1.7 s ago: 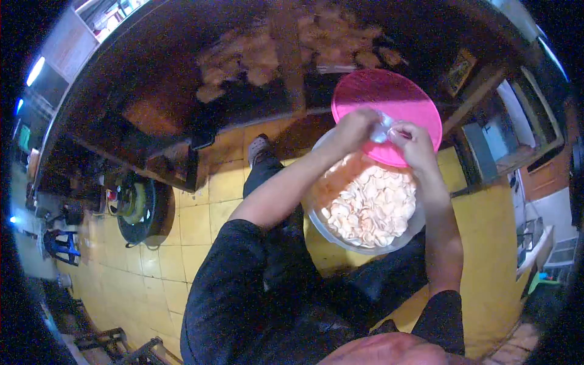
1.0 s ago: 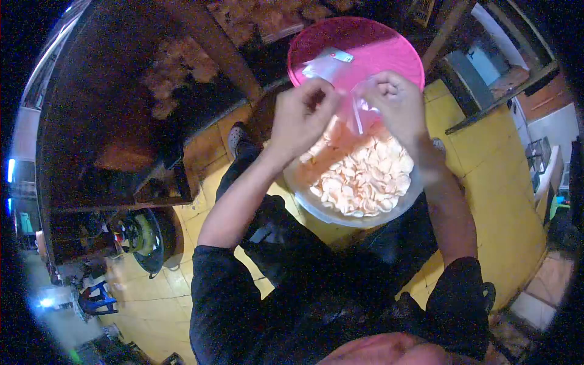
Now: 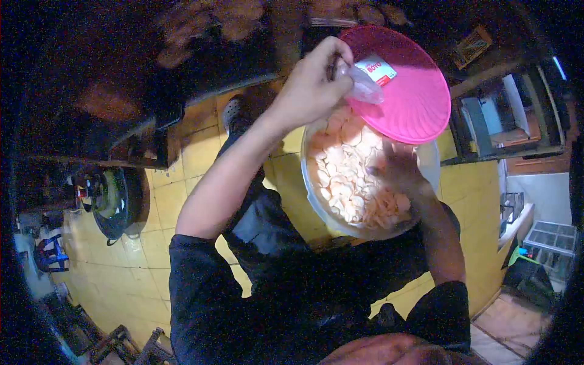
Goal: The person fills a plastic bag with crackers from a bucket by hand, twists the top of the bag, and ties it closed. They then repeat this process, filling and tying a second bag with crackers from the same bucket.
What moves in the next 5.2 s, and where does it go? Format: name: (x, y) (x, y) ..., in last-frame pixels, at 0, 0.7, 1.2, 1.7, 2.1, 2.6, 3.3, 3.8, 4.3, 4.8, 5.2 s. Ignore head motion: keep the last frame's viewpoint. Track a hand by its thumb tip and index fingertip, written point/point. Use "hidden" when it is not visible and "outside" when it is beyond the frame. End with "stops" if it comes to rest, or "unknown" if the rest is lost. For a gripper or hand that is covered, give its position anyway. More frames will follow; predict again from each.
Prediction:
clear plastic bag: (361, 86) (363, 115) (385, 130) (383, 139) (388, 146) (368, 143) (363, 136) (398, 147) (372, 144) (383, 150) (368, 140)
handful of crackers: hidden hidden hidden hidden hidden hidden hidden (413, 125) (392, 134) (384, 132) (374, 146)
left hand: (344, 72)/(346, 63) (348, 98)/(358, 97) (378, 132)/(398, 112) (389, 129)/(400, 112) (396, 144)/(406, 108) (390, 126)/(384, 115) (361, 110)/(374, 106) (408, 134)/(409, 121) (388, 114)/(388, 118) (401, 138)/(398, 121) (369, 125)/(380, 120)
right hand: (372, 160)/(380, 132) (363, 164)/(355, 154) (404, 134)/(401, 125) (404, 124)/(395, 119) (397, 123)/(397, 105) (392, 133)/(390, 119) (378, 192)/(373, 184) (416, 134)/(408, 116) (410, 118)/(394, 108) (389, 145)/(392, 109) (374, 159)/(379, 149)

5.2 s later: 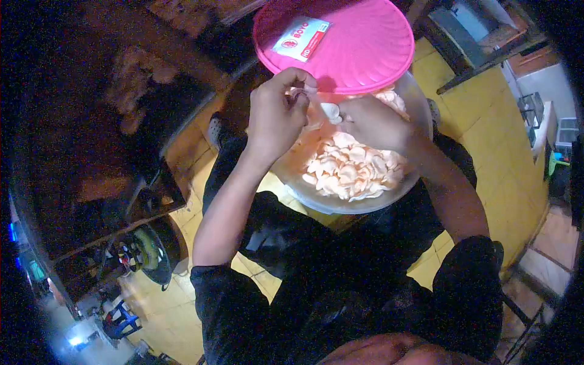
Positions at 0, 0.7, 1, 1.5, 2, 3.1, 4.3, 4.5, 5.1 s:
clear plastic bag: (310, 114) (302, 106) (318, 118) (325, 123) (313, 109) (324, 122) (342, 125) (360, 109) (309, 61)
handful of crackers: hidden (358, 109) (336, 96) (322, 100) hidden hidden hidden hidden hidden
left hand: (304, 98)/(313, 87) (288, 88)/(300, 84) (321, 93)/(316, 73) (340, 104)/(331, 84) (304, 90)/(310, 81) (324, 82)/(326, 71) (346, 103)/(352, 109) (365, 119)/(357, 108) (341, 75)/(362, 77)
right hand: (335, 127)/(339, 114) (362, 110)/(353, 104) (334, 96)/(319, 79) (340, 107)/(332, 100) (365, 147)/(361, 141) (339, 95)/(339, 84) (368, 67)/(348, 46) (375, 44)/(350, 54) (355, 130)/(361, 121)

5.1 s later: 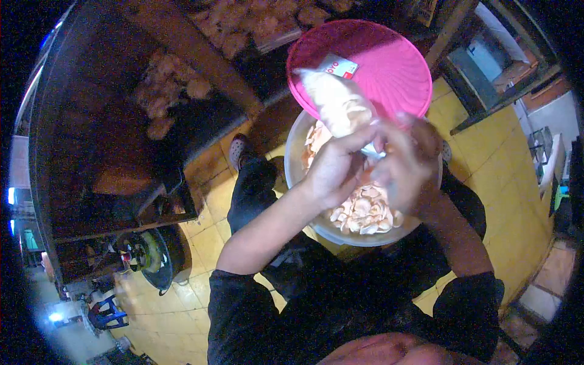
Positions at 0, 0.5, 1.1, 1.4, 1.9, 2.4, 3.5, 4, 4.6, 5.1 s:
clear plastic bag: (342, 108) (346, 89) (380, 164) (381, 147) (363, 145) (377, 176) (370, 156) (361, 152) (365, 171) (378, 172)
left hand: (368, 123)/(385, 126) (367, 126)/(380, 139) (372, 143)/(367, 132) (378, 141)/(366, 133) (363, 130)/(364, 118) (372, 149)/(373, 137) (365, 145)/(359, 130) (361, 139)/(349, 136) (357, 138)/(361, 120) (369, 164)/(364, 153)
right hand: (374, 173)/(381, 166) (394, 143)/(400, 137) (380, 136)/(383, 130) (377, 125)/(379, 120) (377, 121)/(372, 106) (376, 145)/(380, 138) (376, 135)/(375, 123) (367, 136)/(366, 125) (366, 136)/(371, 131) (388, 131)/(380, 143)

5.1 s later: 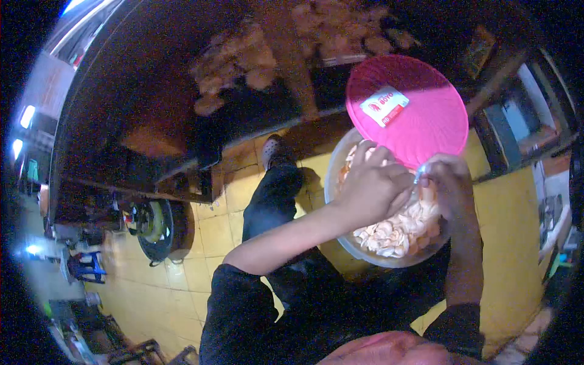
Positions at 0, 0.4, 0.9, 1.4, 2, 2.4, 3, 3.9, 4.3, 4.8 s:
clear plastic bag: (415, 196) (242, 103) hidden hidden hidden hidden hidden hidden hidden hidden
BOYO packet of plastic bags: (384, 106) (384, 106) (384, 106) (388, 106) (397, 111) (419, 132) (411, 127) (399, 114) (393, 116) (393, 116)
single pale cracker: hidden hidden hidden (416, 187) (459, 283) hidden hidden hidden hidden hidden
left hand: (411, 187)/(408, 178) (218, 100)/(215, 91) (363, 109)/(356, 101) (369, 112)/(379, 105) (388, 111)/(390, 105) (405, 124)/(412, 120) (405, 143)/(410, 137) (380, 117)/(383, 111) (415, 144)/(407, 143) (408, 157)/(406, 152)
right hand: (431, 163)/(421, 172) (410, 215)/(409, 210) (403, 219)/(398, 219) (418, 188)/(415, 187) (476, 286)/(465, 276) (434, 157)/(436, 144) (420, 151)/(417, 141) (465, 130)/(463, 132) (433, 137)/(427, 138) (410, 143)/(414, 142)

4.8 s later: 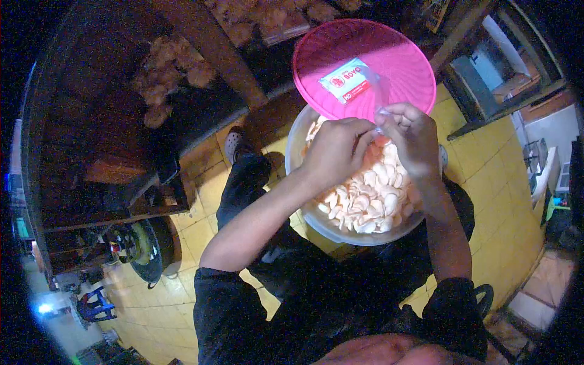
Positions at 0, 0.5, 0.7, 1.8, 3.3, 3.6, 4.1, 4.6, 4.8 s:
clear plastic bag: (377, 102) (373, 124) (356, 124) (340, 148) (354, 161) (362, 159) (369, 162) (374, 168) (366, 166)
handful of crackers: hidden hidden hidden hidden hidden (394, 168) (386, 148) (378, 158) (383, 162)
left hand: (374, 137)/(371, 130) (365, 141)/(354, 142) (347, 119)/(337, 112) (322, 139)/(331, 134) (339, 142)/(352, 142) (356, 145)/(365, 141) (382, 153)/(380, 138) (389, 161)/(386, 142) (381, 162)/(377, 145)
right hand: (375, 118)/(379, 114) (385, 124)/(386, 130) (377, 132)/(380, 134) (380, 171)/(372, 160) (386, 209)/(379, 183) (393, 186)/(382, 151) (384, 167)/(384, 131) (382, 172)/(381, 146) (381, 176)/(378, 147)

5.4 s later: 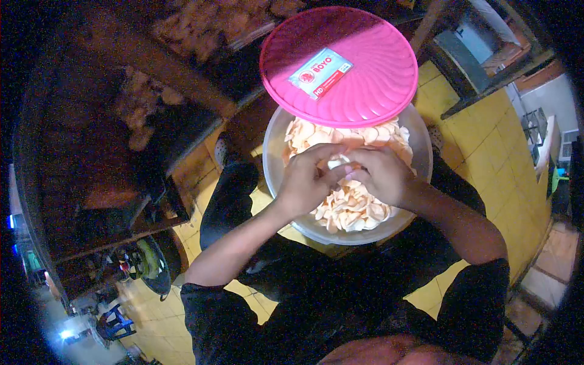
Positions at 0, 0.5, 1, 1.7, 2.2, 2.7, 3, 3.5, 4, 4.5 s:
clear plastic bag: (339, 173) (308, 159) (324, 150) (338, 168) (343, 184) (335, 177) (334, 179) (334, 177) (346, 157) (359, 173)
handful of crackers: hidden hidden (363, 159) (362, 147) (356, 146) hidden hidden hidden hidden hidden
left hand: (347, 167)/(344, 150) (294, 142)/(306, 138) (310, 137)/(324, 127) (347, 145)/(346, 129) (360, 143)/(361, 122) (345, 147)/(345, 134) (348, 142)/(348, 134) (339, 140)/(344, 125) (340, 137)/(342, 117) (365, 169)/(369, 167)
right hand: (345, 173)/(350, 159) (355, 181)/(350, 160) (360, 158)/(349, 149) (362, 157)/(354, 130) (370, 147)/(357, 133) (371, 142)/(362, 132) (361, 152)/(355, 145) (353, 152)/(350, 134) (352, 147)/(346, 126) (391, 101)/(385, 105)

